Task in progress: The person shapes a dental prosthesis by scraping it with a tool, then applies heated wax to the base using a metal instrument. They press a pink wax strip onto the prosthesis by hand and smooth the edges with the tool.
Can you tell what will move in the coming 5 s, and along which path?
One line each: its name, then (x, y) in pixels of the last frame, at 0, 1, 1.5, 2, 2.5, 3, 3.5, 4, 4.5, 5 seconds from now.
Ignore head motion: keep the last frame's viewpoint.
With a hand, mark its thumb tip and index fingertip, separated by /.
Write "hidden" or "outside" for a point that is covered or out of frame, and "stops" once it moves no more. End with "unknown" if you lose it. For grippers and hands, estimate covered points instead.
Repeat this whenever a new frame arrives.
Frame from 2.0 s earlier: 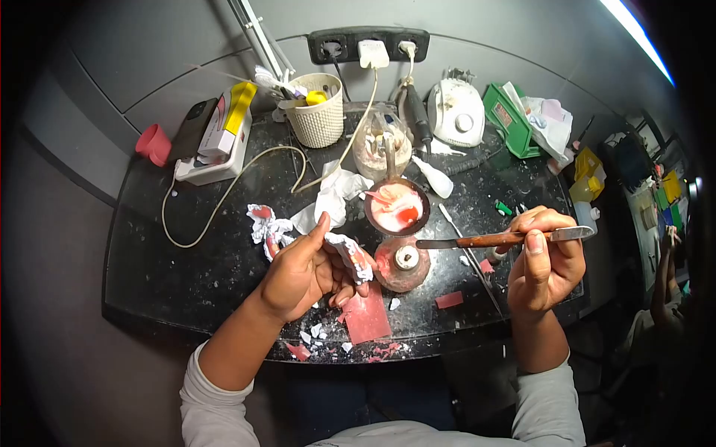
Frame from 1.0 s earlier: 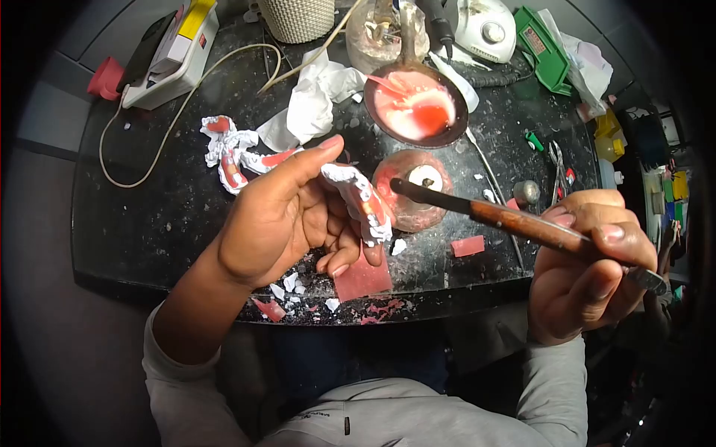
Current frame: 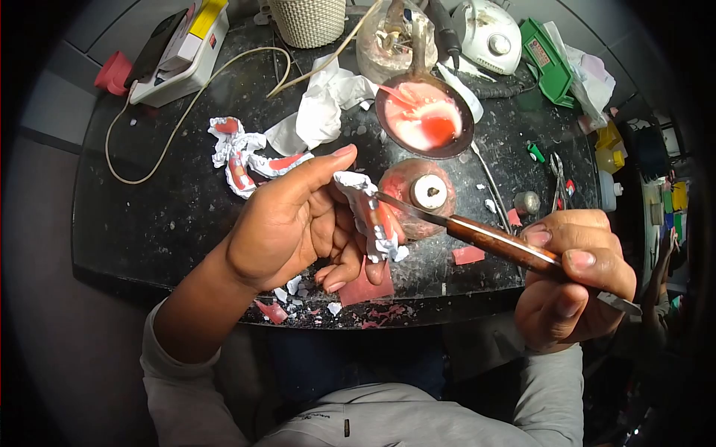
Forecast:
white dental cast with pink wax prosthesis: (373, 215) (376, 200) (377, 188) (373, 190) (381, 221) (383, 220) (383, 222) (382, 228) stops
wax knife with wooden handle: (510, 248) (529, 239) (551, 201) (567, 187) (544, 244) (530, 251) (531, 241) (525, 230) (521, 227) (525, 223)
left hand: (327, 148)/(377, 232) (328, 138)/(392, 205) (317, 131)/(391, 183) (343, 207)/(390, 154) (382, 278)/(393, 160) (378, 280)/(393, 164) (383, 277)/(396, 174) (387, 278)/(408, 179) (383, 275)/(411, 178) (380, 274)/(411, 176)
right hand: (562, 318)/(573, 248) (583, 290)/(581, 228) (622, 229)/(600, 190) (611, 186)/(595, 168) (611, 255)/(592, 218) (588, 279)/(575, 229) (564, 249)/(580, 213) (562, 237)/(600, 188) (563, 222)/(557, 193) (572, 217)/(563, 192)

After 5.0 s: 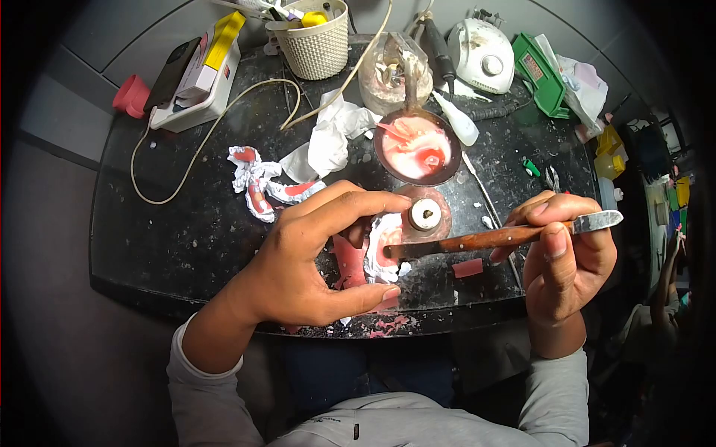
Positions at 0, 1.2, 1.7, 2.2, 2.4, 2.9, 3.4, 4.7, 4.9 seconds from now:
white dental cast with pink wax prosthesis: (384, 247) (368, 238) (341, 224) (369, 277) (395, 289) (405, 258) (352, 371) (311, 232) (328, 268)
wax knife with wooden handle: (503, 237) (501, 202) (471, 186) stops
flat metal scalpel: hidden hidden (547, 240) (547, 240) (557, 236) (645, 301) (452, 419) (407, 375) (404, 371)
left hand: (382, 286)/(405, 202) (375, 285)/(384, 193) (370, 269)/(362, 184) (367, 267)/(392, 252) (399, 281)/(423, 263) (391, 262)/(396, 232) (334, 369)/(348, 349) (302, 246)/(276, 219) (319, 275)/(301, 245)
right hand: (547, 229)/(537, 207) (505, 161)/(525, 189) (608, 164)/(609, 161) (558, 216)/(568, 204) (563, 210)/(571, 192) (626, 277)/(623, 197) (460, 446)/(456, 424) (365, 369)/(354, 363) (369, 358)/(361, 359)

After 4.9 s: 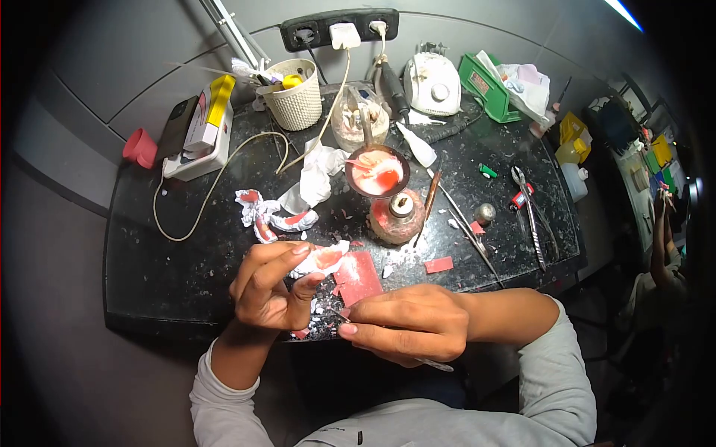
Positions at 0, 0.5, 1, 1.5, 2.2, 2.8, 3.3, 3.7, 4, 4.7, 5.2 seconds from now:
white dental cast with pink wax prosthesis: (321, 260) (334, 261) (340, 251) (341, 247) (321, 221) (346, 248) (346, 246) (337, 243) (339, 240) stops
flat metal scalpel: (394, 343) (390, 315) (402, 314) (405, 286) (445, 267) (413, 301) (408, 304) (405, 299) (402, 296) (400, 292) (411, 289)
left hand: (315, 268)/(301, 245) (333, 279)/(310, 257) (338, 276)/(322, 260) (322, 267)/(344, 258) (318, 238)/(318, 222) (319, 272)/(346, 261) (324, 271)/(347, 259) (331, 254)/(344, 248) (334, 251)/(342, 244) (336, 247)/(344, 240) (340, 253)/(346, 240)
right hand: (360, 328)/(351, 320) (383, 312)/(370, 290) (380, 303)/(368, 293) (374, 295)/(375, 256) (394, 267)/(388, 249) (372, 277)/(364, 260) (368, 282)/(360, 259) (375, 274)/(362, 251) (374, 268)/(365, 246) (375, 263)/(367, 239) (379, 257)/(376, 239)

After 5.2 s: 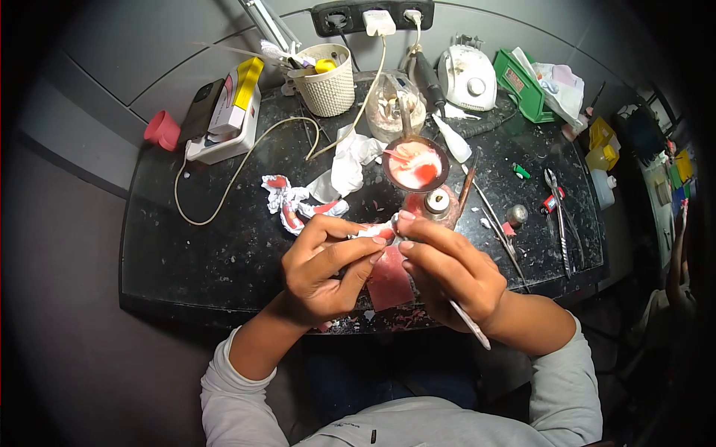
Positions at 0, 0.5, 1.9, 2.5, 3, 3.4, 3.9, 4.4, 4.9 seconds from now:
white dental cast with pink wax prosthesis: (378, 234) (380, 235) (382, 238) (381, 242) (370, 246) (367, 244) (370, 241) (373, 241) (381, 249)
flat metal scalpel: (443, 289) (436, 299) (446, 291) (441, 286) (451, 276) (435, 297) (433, 297) (433, 287) (444, 273)
left hand: (372, 247)/(381, 235) (375, 256)/(384, 244) (367, 248)/(377, 242) (376, 258)/(385, 249) (375, 257)/(390, 248) (369, 262)/(382, 247) (370, 260)/(378, 247) (373, 260)/(372, 247) (374, 266)/(374, 256)
right hand: (415, 255)/(414, 236) (407, 272)/(404, 245) (410, 262)/(404, 240) (411, 262)/(408, 227) (416, 253)/(412, 223) (405, 270)/(400, 246) (407, 269)/(400, 244) (410, 265)/(402, 239) (415, 253)/(408, 218)

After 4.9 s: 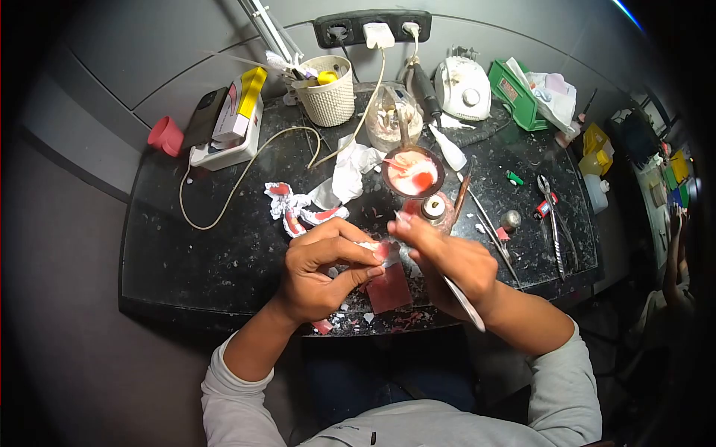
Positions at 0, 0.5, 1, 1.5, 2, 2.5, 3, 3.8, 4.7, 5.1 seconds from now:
flat metal scalpel: (441, 274) (439, 283) (445, 277) (443, 277) (445, 274) (431, 275) (436, 278) (454, 263) (454, 281) (454, 276)
left hand: (374, 268)/(374, 258) (372, 267)/(374, 257) (373, 267)/(369, 256) (371, 261)/(365, 253) (374, 265)/(374, 257) (365, 267)/(382, 265) (372, 263)/(382, 259) (366, 238)/(372, 211) (365, 291)/(386, 218) (366, 291)/(387, 220)
right hand: (412, 255)/(406, 222) (409, 260)/(392, 244) (406, 264)/(403, 247) (409, 263)/(402, 249) (411, 253)/(406, 238) (402, 274)/(391, 245) (405, 258)/(401, 225) (416, 254)/(408, 239) (408, 272)/(402, 262) (409, 273)/(403, 265)

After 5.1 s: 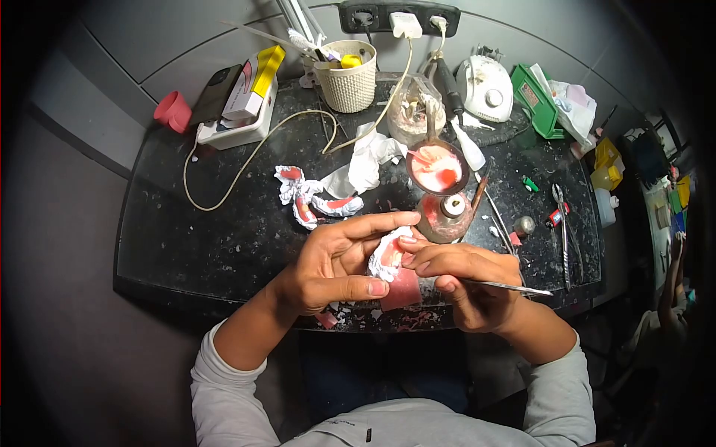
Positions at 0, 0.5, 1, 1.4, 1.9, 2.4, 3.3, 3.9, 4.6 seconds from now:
white dental cast with pink wax prosthesis: (389, 254) (392, 249) (392, 247) (393, 249) (391, 239) (389, 241) (368, 278) stops
flat metal scalpel: (477, 280) (476, 291) (468, 300) (467, 289) (458, 300) (478, 282) (452, 310) (440, 321) (442, 315)
left hand: (384, 290)/(409, 215) (395, 284)/(402, 208) (398, 282)/(400, 207) (395, 282)/(404, 210) (399, 272)/(398, 201) (386, 256)/(403, 207) (311, 203)/(384, 280) (327, 214)/(377, 285) (324, 216)/(382, 282)
right hand: (430, 274)/(425, 265) (433, 276)/(430, 259) (422, 282)/(420, 268) (445, 264)/(432, 247) (424, 297)/(411, 257) (451, 270)/(433, 245) (408, 297)/(406, 279) (398, 309)/(393, 290) (402, 299)/(391, 285)

